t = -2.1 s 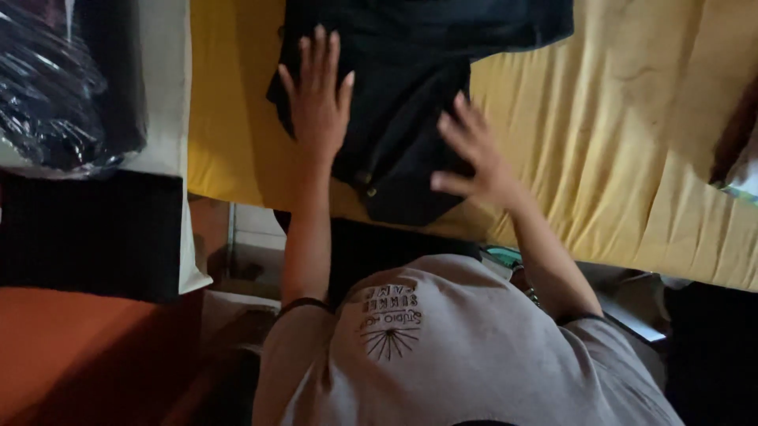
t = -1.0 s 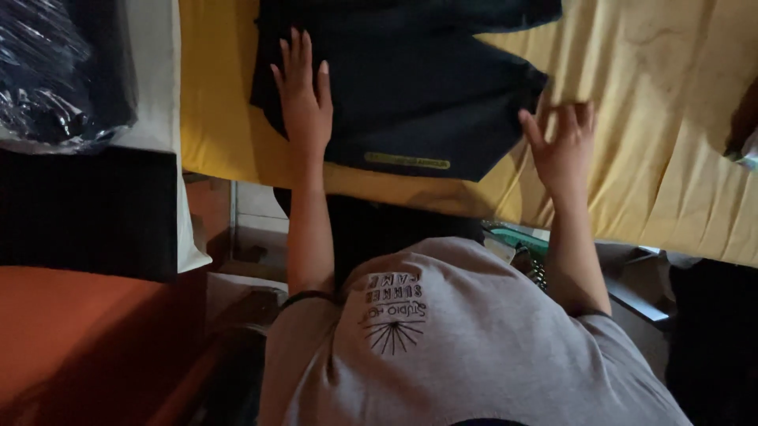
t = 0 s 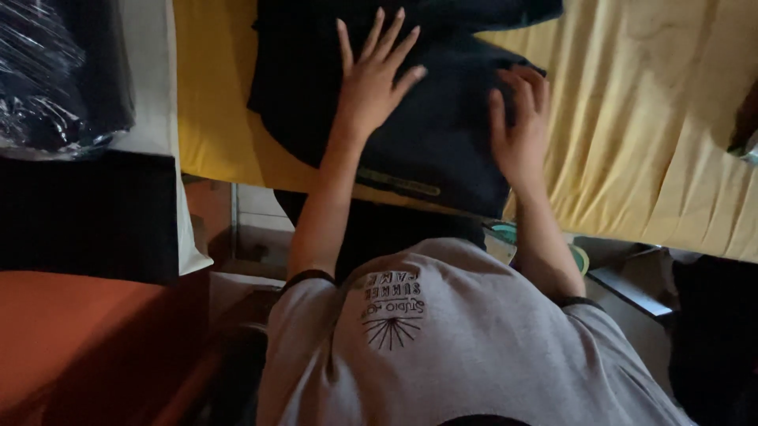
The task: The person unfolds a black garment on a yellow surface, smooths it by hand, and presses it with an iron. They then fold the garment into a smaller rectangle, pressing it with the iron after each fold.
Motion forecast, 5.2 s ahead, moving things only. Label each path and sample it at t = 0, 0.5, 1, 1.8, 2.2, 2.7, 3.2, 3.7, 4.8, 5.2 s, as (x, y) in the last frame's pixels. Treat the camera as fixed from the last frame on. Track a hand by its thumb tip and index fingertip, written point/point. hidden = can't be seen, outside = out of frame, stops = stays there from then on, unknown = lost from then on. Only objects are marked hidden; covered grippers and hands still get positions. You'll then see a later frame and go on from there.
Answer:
black shorts: (397, 53) (391, 45) (405, 47) (401, 35) stops
iron with wooden handle: hidden hidden hidden outside outside outside outside (496, 94) (343, 50) (351, 88)
left hand: (419, 64)/(421, 27) (414, 80)/(391, 25) (329, 65)/(307, 32) (416, 52)/(407, 12) (417, 42)/(408, 3) (414, 37)/(408, 1) (413, 38)/(406, 2) (410, 50)/(402, 11) (252, 52)/(241, 25) (250, 47)/(244, 21)
right hand: (495, 96)/(504, 74) (472, 77)/(502, 34) (464, 111)/(482, 73) (447, 61)/(461, 14) outside outside outside (512, 93)/(526, 90) (355, 35)/(356, 14) (362, 79)/(360, 53)

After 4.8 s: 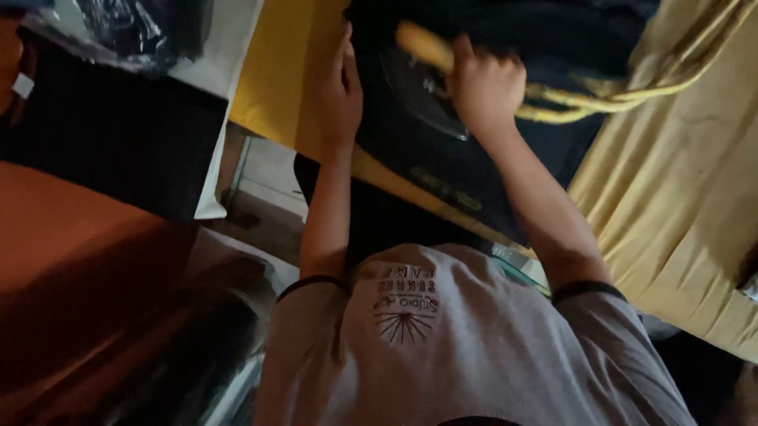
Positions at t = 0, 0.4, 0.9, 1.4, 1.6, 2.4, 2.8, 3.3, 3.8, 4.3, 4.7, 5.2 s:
iron with wooden handle: (436, 77) (430, 113) (424, 127) (576, 191) (552, 199) (535, 120) (563, 116) (526, 189) (510, 111) (456, 82) (577, 124) (530, 176)
left hand: (357, 54)/(354, 26) (353, 48)/(355, 23) (355, 56)/(371, 37) (371, 71)/(391, 39) (431, 70)/(437, 43) (434, 74)/(435, 46) (433, 75)/(434, 47) (426, 73)/(432, 47) (418, 68)/(420, 38) (399, 56)/(376, 21) (406, 62)/(384, 28) (414, 67)/(394, 34)
right hand: (452, 67)/(462, 50) (444, 108)/(450, 85) (431, 129)/(437, 94) (596, 206)/(604, 184) (569, 223)/(578, 201) (567, 122)/(572, 117) (594, 113)/(596, 99) (549, 196)/(542, 187) (531, 102)/(537, 90) (478, 72)/(481, 64) (602, 118)/(609, 103) (548, 188)/(553, 171)

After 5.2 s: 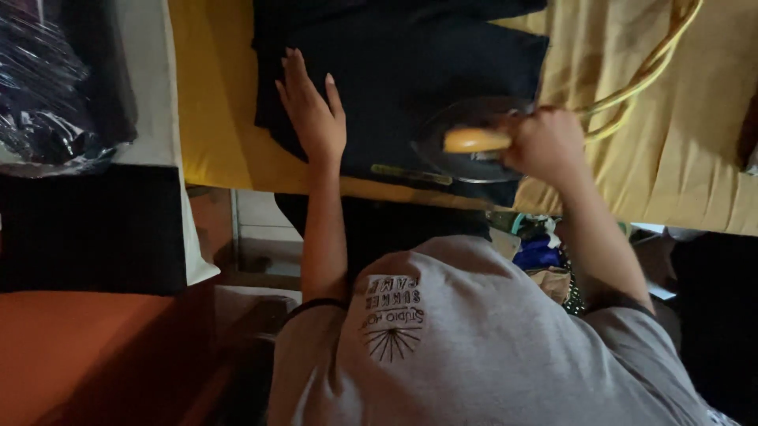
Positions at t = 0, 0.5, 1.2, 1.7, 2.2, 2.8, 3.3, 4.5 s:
black shorts: (400, 53) (400, 53) (400, 53) (400, 53) (400, 53) (400, 53) (407, 64) (417, 111)
iron with wooden handle: (480, 140) (412, 114) (590, 92) (591, 112) stops
left hand: (327, 74)/(295, 51) (316, 76)/(291, 50) (305, 78)/(279, 51) (313, 77)/(291, 45) (326, 23)/outside (332, 7)/outside (318, 4)/outside (283, 151)/(291, 151)
right hand: (502, 145)/(501, 127) (432, 104)/(430, 91) (644, 83)/(640, 87) (480, 117)/(492, 75) unknown

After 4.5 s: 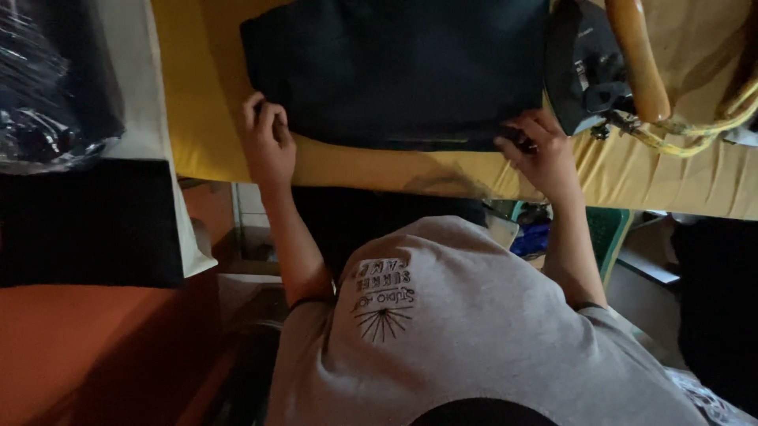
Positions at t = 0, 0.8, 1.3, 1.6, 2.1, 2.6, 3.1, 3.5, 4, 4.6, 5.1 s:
black shorts: (409, 65) (398, 63) (408, 63) (408, 63) (408, 63) (408, 63) (411, 72) (404, 76) (391, 70) stops
iron with wooden handle: (598, 65) (598, 65) (598, 65) (598, 65) (598, 65) (598, 65) (598, 65) (598, 65) (598, 65) (598, 65) (580, 58)
left hand: (274, 119)/(282, 117) (314, 38)/(293, 2) (344, 32)/outside (387, 20)/outside (383, 24)/outside (345, 60)/(327, 28) (313, 80)/(254, 72) (290, 71)/(231, 74) (386, 60)/(356, 19) (411, 73)/(385, 29) (443, 72)/(437, 29)
right hand: (505, 142)/(511, 124) (451, 65)/(460, 23) (442, 49)/(454, 8) (438, 4)/outside (465, 3)/outside (435, 82)/(443, 45) (443, 91)/(453, 49) (461, 75)/(475, 36) (468, 54)/(490, 12) (474, 52)/(505, 6) (598, 47)/(620, 42)

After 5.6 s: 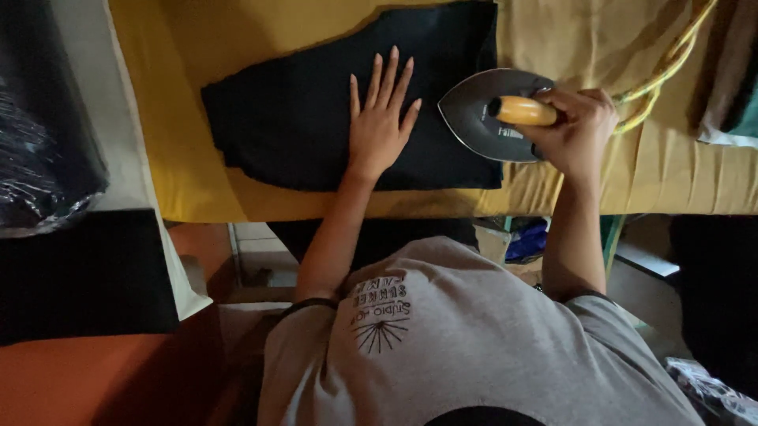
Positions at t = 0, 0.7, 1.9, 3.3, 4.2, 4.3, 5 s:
iron with wooden handle: (509, 115) (467, 139) (464, 68) (489, 50) (348, 98) (333, 94) (416, 159)
left hand: (419, 103)/(409, 62) (394, 88)/(386, 51) (403, 99)/(391, 62) (394, 101)/(387, 63) (257, 104)/(235, 77) (254, 104)/(231, 77) (274, 99)/(251, 76)
right hand: (520, 120)/(541, 106) (466, 141)/(471, 105) (472, 52)/(495, 34) (519, 24)/(528, 14) (354, 83)/(351, 60) (341, 84)/(333, 55) (426, 163)/(410, 141)

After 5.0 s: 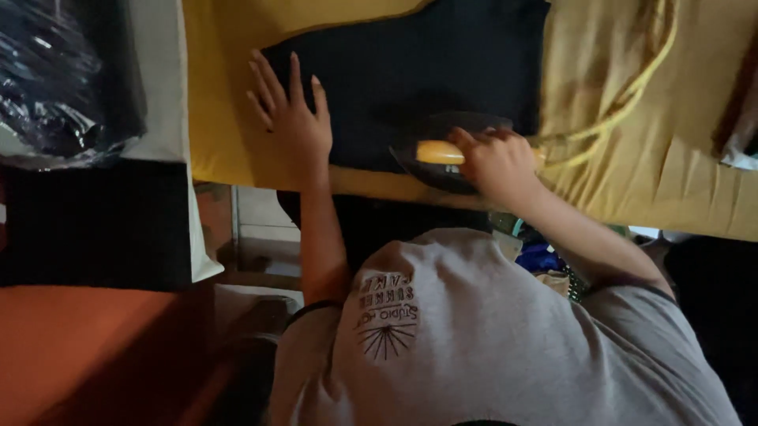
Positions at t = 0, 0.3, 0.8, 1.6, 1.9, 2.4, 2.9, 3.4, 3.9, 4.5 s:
iron with wooden handle: (456, 151) (501, 138) (545, 39) (528, 114) (536, 52) (526, 137) (479, 125) (410, 68) (461, 48) (488, 103)
left hand: (314, 79)/(294, 53) (312, 81)/(292, 55) (308, 79)/(290, 54) (445, 74)/(438, 40) (468, 89)/(459, 50) (461, 77)/(456, 38) (351, 76)/(343, 40) (322, 88)/(306, 58) (323, 91)/(313, 59) (402, 74)/(407, 25)
right hand: (464, 157)/(450, 133) (517, 123)/(517, 120) (576, 10)/(579, 6) (551, 87)/(551, 87) (574, 28)/(575, 26) (534, 148)/(537, 119) (494, 135)/(502, 104) (416, 36)/(420, 29) (473, 10)/outside (489, 86)/(512, 73)

